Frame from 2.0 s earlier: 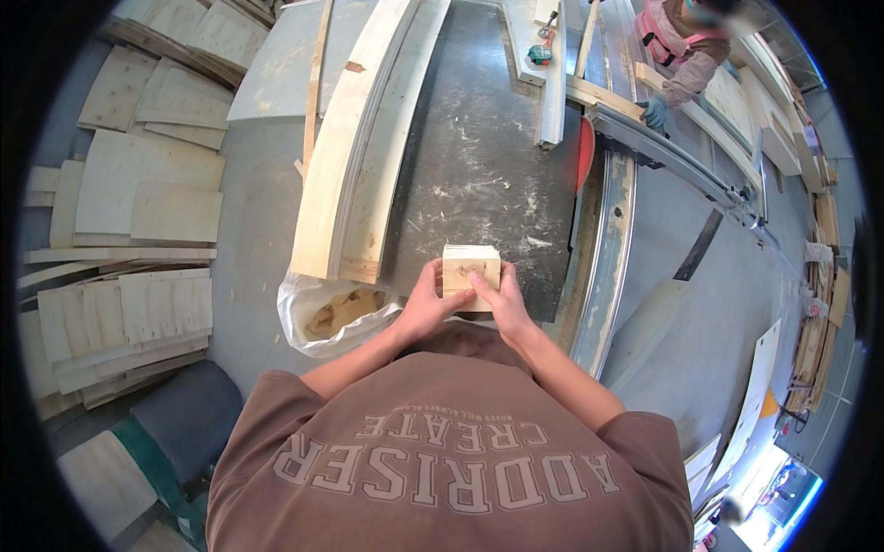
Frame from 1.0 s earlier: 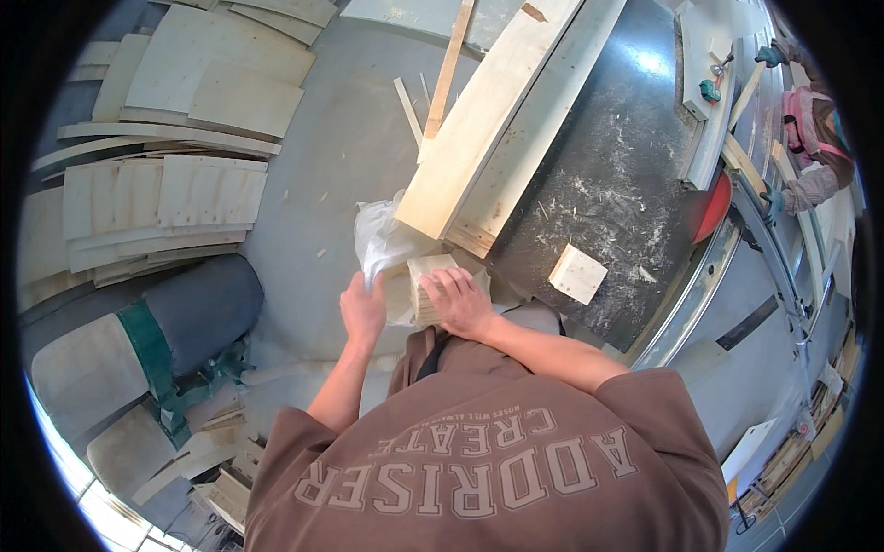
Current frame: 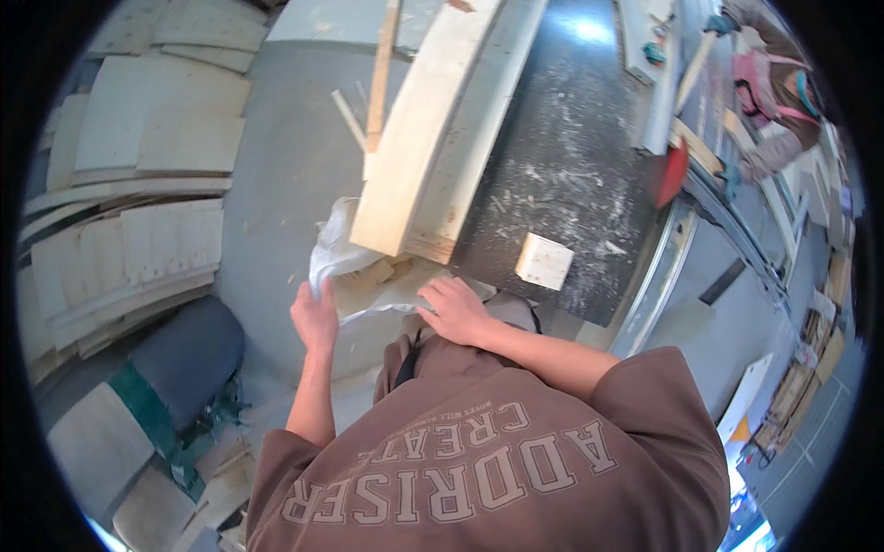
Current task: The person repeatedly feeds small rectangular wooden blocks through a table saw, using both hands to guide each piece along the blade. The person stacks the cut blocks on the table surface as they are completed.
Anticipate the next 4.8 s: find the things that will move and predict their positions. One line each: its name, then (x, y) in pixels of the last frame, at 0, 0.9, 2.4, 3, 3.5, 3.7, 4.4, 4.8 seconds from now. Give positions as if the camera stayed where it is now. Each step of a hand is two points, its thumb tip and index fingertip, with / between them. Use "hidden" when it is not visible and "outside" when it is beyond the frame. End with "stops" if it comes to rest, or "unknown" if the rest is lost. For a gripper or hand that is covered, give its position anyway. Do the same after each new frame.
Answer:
white woven sack: (362, 276) (407, 303) stops
small wooden block: (544, 261) (544, 261) (537, 274) (544, 283) stops
small wooden block: hidden (659, 198) (547, 258) (550, 264) stops
left hand: (328, 281)/(316, 294) (535, 280)/(532, 254) (523, 270)/(523, 250) (530, 279)/(556, 245) (531, 270)/(552, 250) (530, 272)/(553, 249) (527, 277)/(553, 245) (528, 282)/(553, 239)
right hand: (423, 308)/(427, 296) (595, 275)/(605, 271) (537, 284)/(564, 258) (554, 235)/(558, 242) (562, 239)/(556, 249) (563, 239)/(555, 248) (582, 265)/(590, 267) (559, 273)/(573, 242)

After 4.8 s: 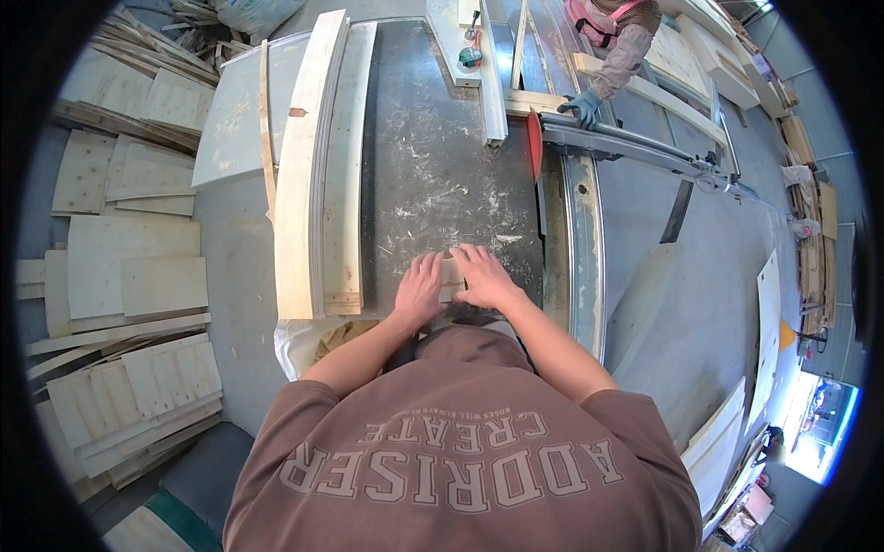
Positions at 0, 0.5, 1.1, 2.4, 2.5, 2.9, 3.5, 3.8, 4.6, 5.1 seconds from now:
small wooden block: hidden hidden hidden hidden (510, 203) (432, 275) (435, 277) (445, 278) stops
left hand: (440, 303)/(440, 256) (436, 301)/(440, 260) (438, 302)/(436, 255) (441, 310)/(410, 258) (437, 313)/(403, 265) (430, 298)/(427, 276) (445, 310)/(427, 267) (433, 307)/(438, 260) (434, 310)/(436, 264) (445, 296)/(437, 271)
right hand: (460, 281)/(458, 249) (451, 255)/(452, 256) (477, 255)/(483, 256) (514, 196)/(512, 172) (515, 198)/(511, 173) (453, 293)/(440, 246) (455, 298)/(446, 258) (463, 304)/(456, 258) (462, 304)/(455, 261) (450, 292)/(469, 268)

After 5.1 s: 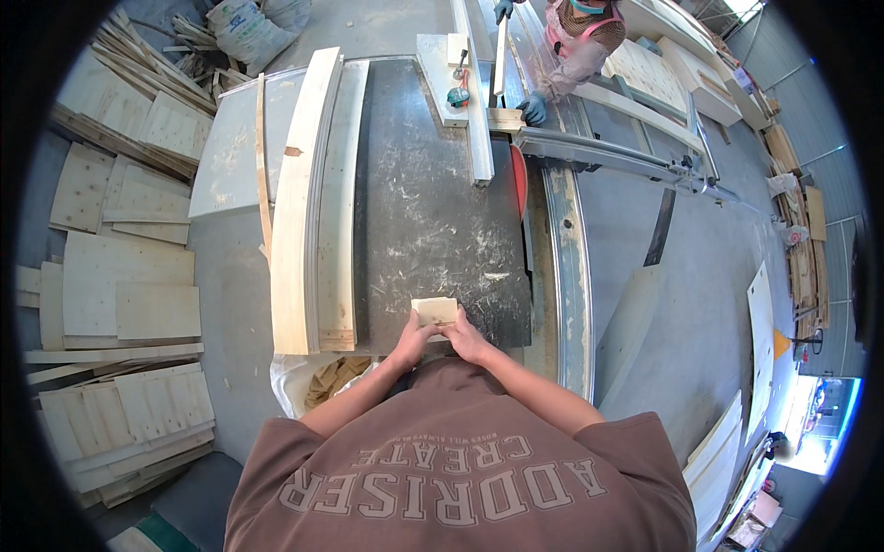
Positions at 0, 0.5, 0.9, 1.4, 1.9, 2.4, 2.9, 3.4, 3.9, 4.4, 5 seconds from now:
left hand: (436, 329)/(427, 306) (433, 324)/(415, 301) (447, 328)/(449, 316) (447, 333)/(444, 322) (448, 336)/(443, 331) (447, 333)/(441, 320) stops

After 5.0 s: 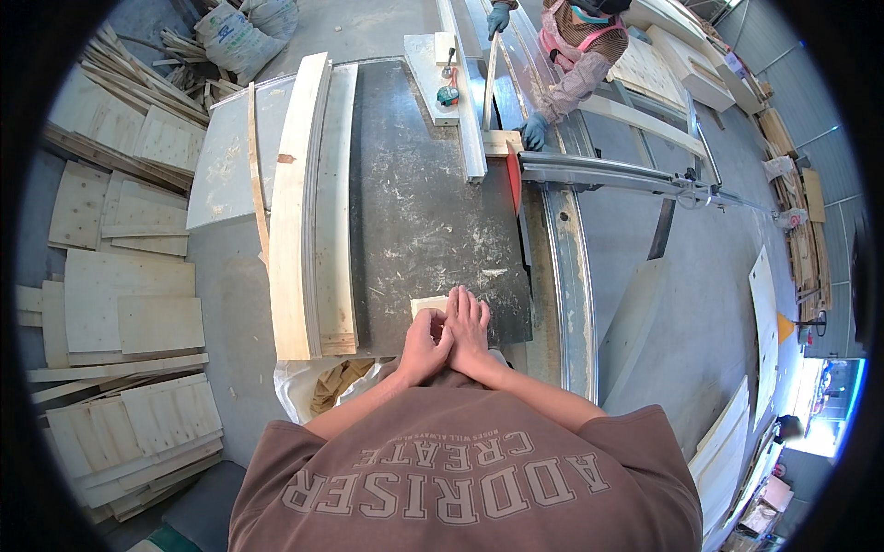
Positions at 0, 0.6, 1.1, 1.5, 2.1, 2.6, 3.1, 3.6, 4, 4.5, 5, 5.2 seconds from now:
white woven sack: (323, 388) (323, 388) (323, 388) (323, 388) (323, 388) (323, 388) (323, 388) (323, 388) (327, 392) (326, 398) (318, 399) (309, 399)
small wooden block: hidden hidden hidden (440, 332) (440, 332) (439, 337) (438, 342) (446, 372) (399, 396) (350, 419) hidden hidden
small wooden block: hidden hidden (502, 210) (502, 210) (466, 246) (430, 312) (436, 322) (433, 354) (390, 380) (347, 408) hidden hidden
right hand: (439, 329)/(457, 289) (439, 330)/(457, 289) (452, 322)/(459, 293) (483, 247)/(481, 232) (476, 257)/(467, 222) (435, 323)/(440, 285) (443, 319)/(436, 313) (442, 351)/(423, 342) (402, 375)/(384, 368) (344, 407)/(355, 389) (338, 425)/(349, 409) (360, 416)/(370, 407)

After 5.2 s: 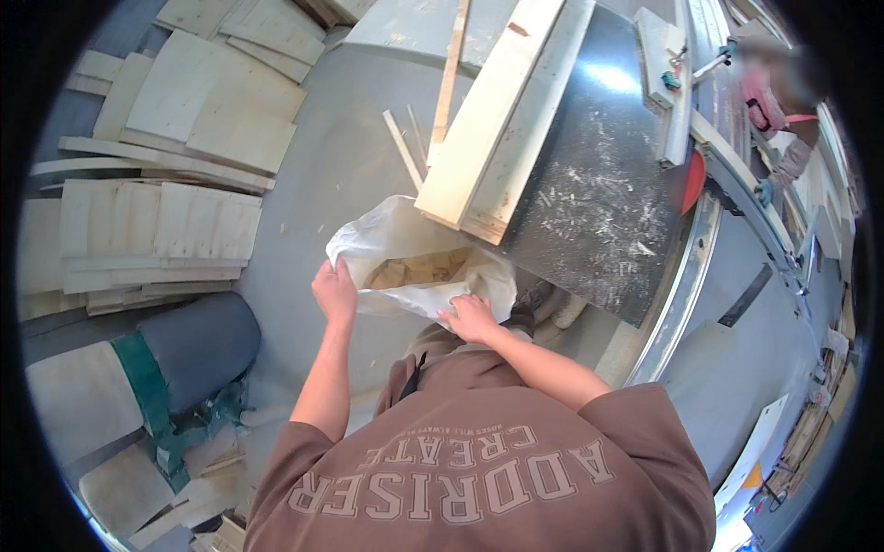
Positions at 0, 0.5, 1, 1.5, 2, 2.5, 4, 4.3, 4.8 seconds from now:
white woven sack: (418, 265) (549, 257) stops
left hand: (342, 259)/(339, 271) (415, 230)/(388, 223) (548, 239)/(551, 242) (584, 277)/(573, 279) (563, 269)/(556, 275) (560, 267)/(555, 273) (560, 270)/(553, 276) (562, 269)/(556, 275) (567, 270)/(559, 275)
right hand: (441, 313)/(453, 309) (578, 297)/(580, 303) (621, 298)/(619, 302) (595, 292)/(595, 302) (587, 287)/(589, 296) stops

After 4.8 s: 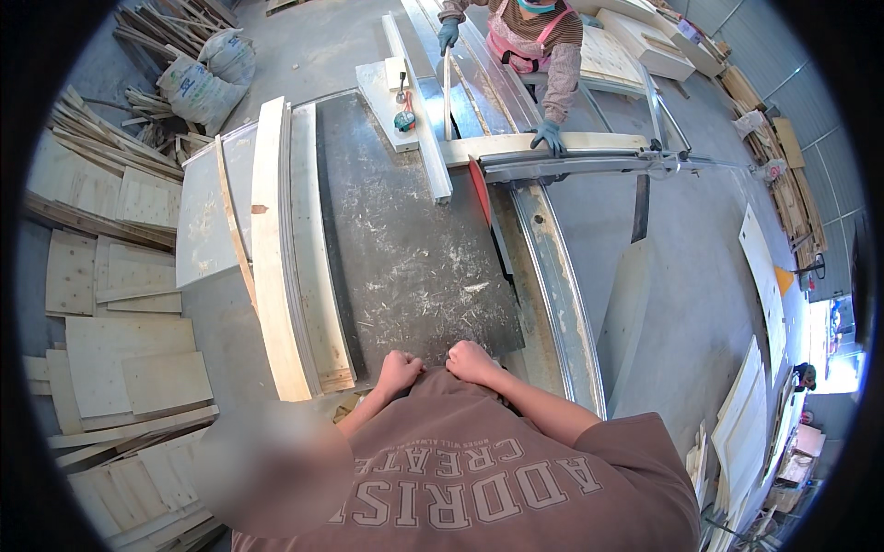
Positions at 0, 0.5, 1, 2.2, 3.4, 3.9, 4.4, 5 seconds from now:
small wooden block: hidden hidden hidden (466, 248) (433, 310) stops
left hand: (420, 361)/(420, 366) (418, 361)/(419, 367) (422, 365)/(422, 372) (402, 400)/(405, 408) (427, 335)/(422, 322) (428, 333)/(422, 319) (405, 361)/(395, 340) (405, 370)/(396, 353)
right hand: (446, 361)/(456, 362) (453, 362)/(462, 364) (477, 372)/(494, 361) (470, 244)/(460, 220) (441, 322)/(451, 307) (445, 322)/(452, 307) (463, 345)/(465, 320) (466, 357)/(466, 329)

